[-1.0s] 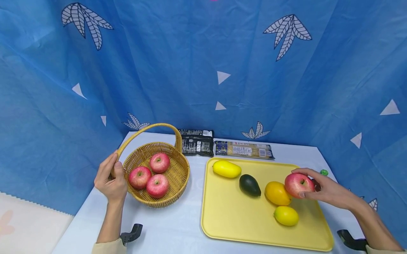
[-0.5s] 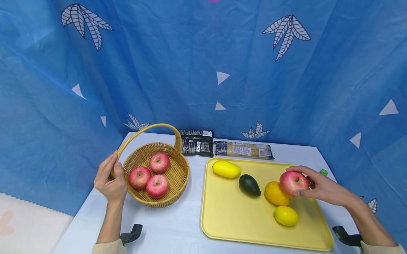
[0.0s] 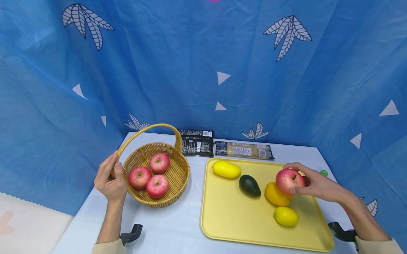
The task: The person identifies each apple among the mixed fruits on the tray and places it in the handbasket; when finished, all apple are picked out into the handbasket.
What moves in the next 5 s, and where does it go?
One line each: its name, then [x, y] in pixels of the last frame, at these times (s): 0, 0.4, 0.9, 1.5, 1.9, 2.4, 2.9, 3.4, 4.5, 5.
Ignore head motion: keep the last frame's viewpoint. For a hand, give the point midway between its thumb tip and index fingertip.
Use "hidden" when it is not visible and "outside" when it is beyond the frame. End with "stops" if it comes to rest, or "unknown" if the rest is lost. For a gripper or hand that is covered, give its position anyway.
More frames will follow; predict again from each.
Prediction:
red apple: [289, 181] [285, 180] [279, 179] [270, 179] [264, 178] [257, 179] [249, 178] [240, 178] [218, 174] [209, 174]
right hand: [288, 181] [283, 179] [276, 178] [266, 178] [260, 178] [252, 179] [244, 179] [234, 180] [213, 176] [204, 176]

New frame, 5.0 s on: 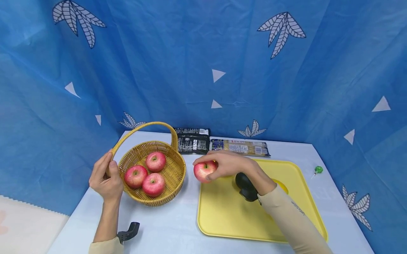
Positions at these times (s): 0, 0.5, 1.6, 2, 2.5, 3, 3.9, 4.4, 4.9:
red apple: [205, 171] [193, 170] [175, 170] [173, 170] [170, 171] [167, 172] [165, 175] stops
right hand: [199, 174] [187, 172] [168, 172] [166, 172] [164, 174] [161, 175] [158, 178] stops

